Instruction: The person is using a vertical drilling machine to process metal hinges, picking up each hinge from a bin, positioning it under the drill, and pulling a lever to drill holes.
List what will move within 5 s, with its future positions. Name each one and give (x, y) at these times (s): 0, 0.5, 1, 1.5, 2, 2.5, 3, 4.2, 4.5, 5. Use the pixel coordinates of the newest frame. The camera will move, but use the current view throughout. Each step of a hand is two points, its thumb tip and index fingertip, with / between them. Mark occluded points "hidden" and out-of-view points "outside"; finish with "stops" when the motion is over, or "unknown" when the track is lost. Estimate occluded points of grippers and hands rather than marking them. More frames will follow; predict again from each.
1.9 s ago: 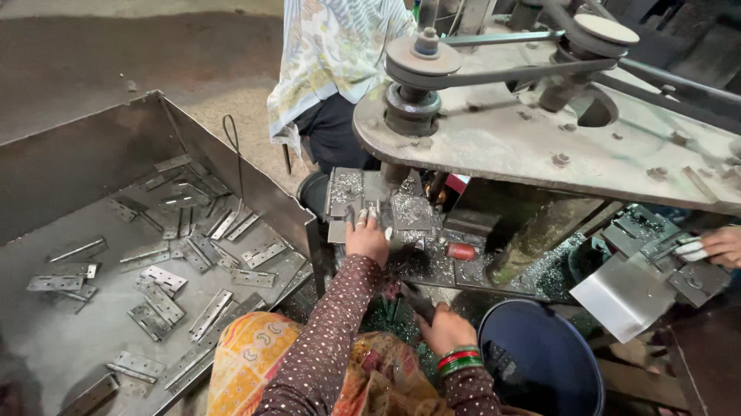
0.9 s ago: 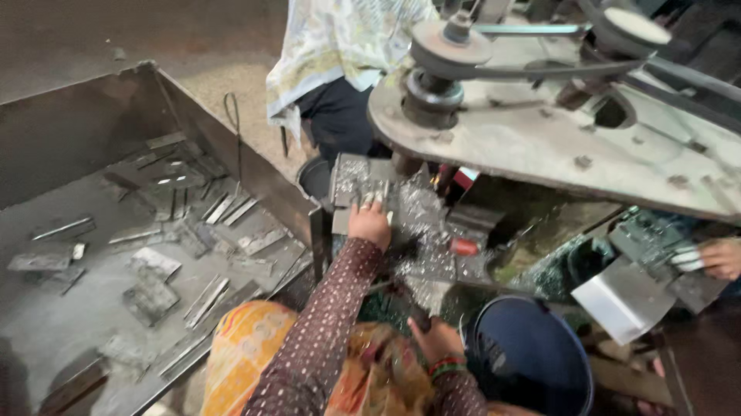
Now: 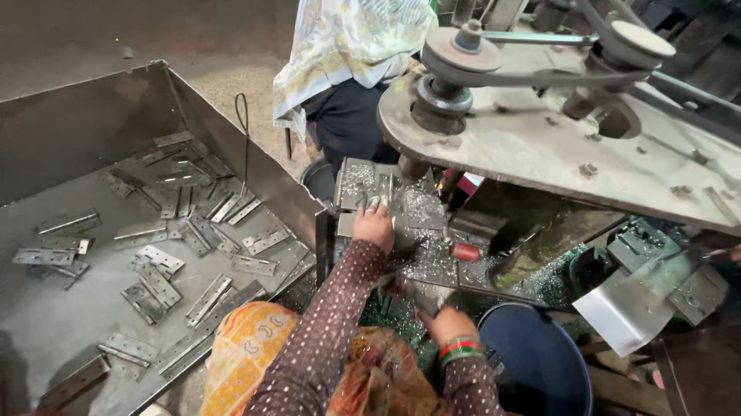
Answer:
dark metal lever handle: (425, 305) (423, 314) (426, 297) (428, 299) (433, 302) (429, 301) (426, 305) (426, 305) (427, 288) (425, 314)
steel butt hinge: (383, 192) (382, 184) (393, 175) stops
steel butt hinge: (78, 382) (78, 382) (78, 382) (98, 358) (112, 355) (133, 351) (283, 205) (389, 208) stops
left hand: (388, 222)/(386, 213) (391, 217)/(392, 204) (131, 344)/(128, 343) (123, 348)/(121, 343) (112, 361)/(105, 349) (128, 355)/(119, 353) (274, 239)/(277, 213) (400, 226)/(395, 218) stops
right hand: (418, 311)/(440, 322) (416, 321)/(440, 328) (420, 308)/(439, 302) (420, 306)/(447, 309) (428, 313)/(449, 310) (427, 310)/(453, 317) (421, 314)/(441, 323) (422, 316)/(441, 322) (425, 301)/(445, 302) (418, 315)/(439, 323)

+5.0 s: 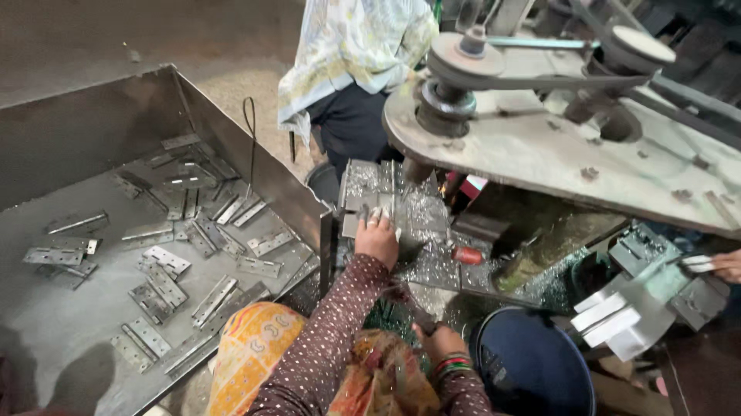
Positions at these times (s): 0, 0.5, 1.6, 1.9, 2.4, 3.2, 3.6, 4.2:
steel butt hinge: (384, 208) (385, 205) (386, 185) (384, 190) (383, 235) (380, 235) (386, 214) (387, 206)
left hand: (392, 233)/(390, 225) (390, 230)/(389, 225) (391, 211)/(389, 206) (388, 217)/(388, 214) (398, 245)/(398, 240) (393, 258)/(380, 229) (395, 232)/(385, 214) (388, 229)/(385, 221)

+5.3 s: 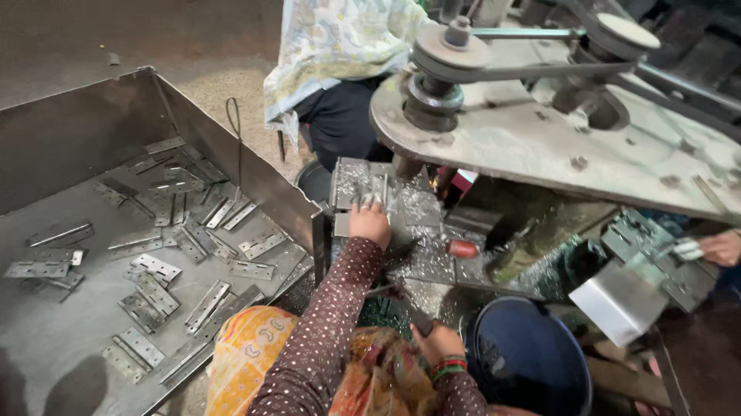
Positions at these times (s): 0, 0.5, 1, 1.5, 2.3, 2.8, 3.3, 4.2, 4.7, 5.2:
dark metal lever handle: (418, 319) (424, 308) (432, 302) (434, 299) (440, 302) (426, 307) (423, 305) (424, 302) (423, 294) (423, 314)
steel butt hinge: (154, 292) (154, 292) (154, 292) (148, 300) (152, 292) (338, 221) (379, 228) (385, 216) (380, 206) (382, 206)
left hand: (383, 218)/(383, 211) (387, 217)/(385, 215) (321, 251)/(320, 245) (179, 305)/(166, 305) (164, 311)/(142, 296) (321, 238)/(328, 212) (385, 256)/(378, 244) (393, 239)/(384, 229) (391, 223)/(382, 215) (389, 231)/(386, 229)
right hand: (414, 327)/(429, 332) (418, 319)/(434, 327) (430, 317)/(454, 317) (437, 301)/(452, 295) (437, 312)/(458, 311) (425, 313)/(443, 317) (420, 311)/(441, 314) (418, 310)/(434, 314) (418, 306)/(440, 310) (417, 317)/(438, 325)

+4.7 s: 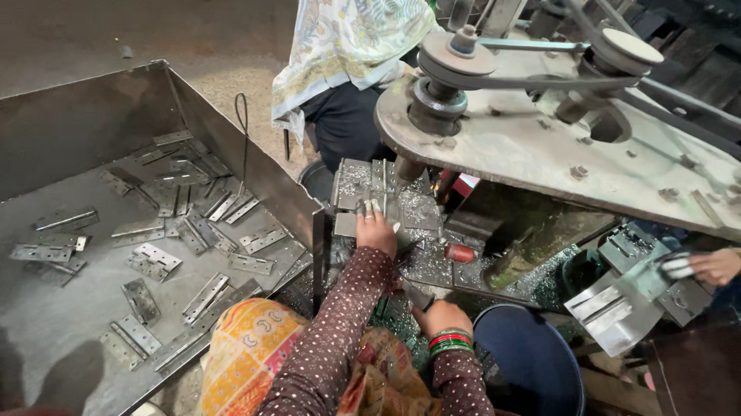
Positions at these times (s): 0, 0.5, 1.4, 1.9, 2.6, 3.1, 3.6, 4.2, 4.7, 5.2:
dark metal lever handle: (418, 297) (418, 317) (419, 301) (422, 299) (422, 313) (419, 307) (420, 307) (418, 316) (417, 305) (418, 301)
steel butt hinge: (380, 207) (381, 207) (382, 196) (382, 194) (381, 211) (387, 214) (382, 225) (383, 212) stops
left hand: (389, 225)/(381, 217) (388, 232)/(384, 230) (385, 224)/(382, 222) (385, 225)/(383, 226) (387, 251)/(382, 247) (387, 225)/(381, 222) (391, 252)/(371, 236) (388, 234)/(383, 226) stops
right hand: (413, 308)/(434, 314) (412, 320)/(432, 329) (414, 314)/(433, 324) (413, 307)/(434, 317) (417, 325)/(442, 325) (412, 321)/(436, 322) (415, 317)/(436, 319) (410, 324)/(429, 327) (412, 317)/(432, 322) (415, 312)/(428, 319)

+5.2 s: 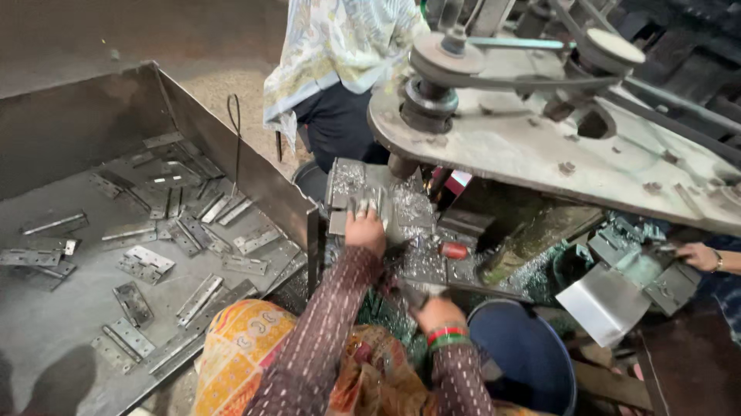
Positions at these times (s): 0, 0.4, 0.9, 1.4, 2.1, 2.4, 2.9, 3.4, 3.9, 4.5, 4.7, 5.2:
dark metal lever handle: (413, 296) (411, 310) (412, 320) (415, 298) (415, 302) (430, 303) (432, 300) (430, 305) (418, 308) (417, 303) (419, 303) (416, 286)
steel butt hinge: (374, 203) (373, 196) (374, 191) (375, 190) (380, 180) stops
steel butt hinge: (133, 304) (133, 304) (133, 304) (133, 304) (133, 304) (133, 304) (142, 307) (146, 294) (315, 213) (377, 214) (376, 206) (377, 205)
left hand: (378, 226)/(377, 220) (378, 228)/(379, 226) (381, 221)/(378, 219) (380, 221)/(379, 217) (189, 310)/(185, 299) (125, 364)/(118, 354) (145, 307)/(141, 306) (142, 310)/(129, 296) (302, 229)/(303, 202) (388, 235)/(380, 221) (387, 223)/(378, 208) (392, 225)/(378, 216)
right hand: (410, 307)/(423, 314) (403, 317)/(420, 325) (404, 324)/(422, 333) (409, 309)/(430, 317) (413, 318)/(439, 318) (422, 315)/(450, 315) (422, 313)/(450, 313) (422, 316)/(450, 320) (412, 318)/(435, 323) (409, 314)/(432, 317) (411, 313)/(434, 316) (413, 301)/(434, 303)

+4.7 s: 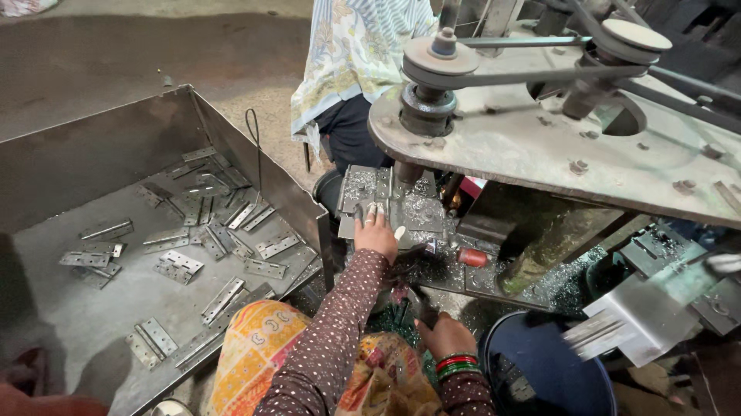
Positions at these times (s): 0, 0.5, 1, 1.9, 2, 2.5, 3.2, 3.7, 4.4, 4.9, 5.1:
dark metal lever handle: (425, 312) (422, 295) (425, 315) (426, 296) (427, 318) (427, 301) (427, 311) (425, 311) (427, 312) (423, 323) (426, 326)
left hand: (392, 230)/(384, 216) (397, 233)/(385, 224) (391, 232)/(386, 227) (391, 231)/(389, 226) (390, 228)/(389, 222) (390, 233)/(391, 226) (391, 271)/(389, 260) (387, 217)/(387, 207) (396, 245)/(386, 228) (391, 235)/(388, 225) (396, 232)/(388, 225)

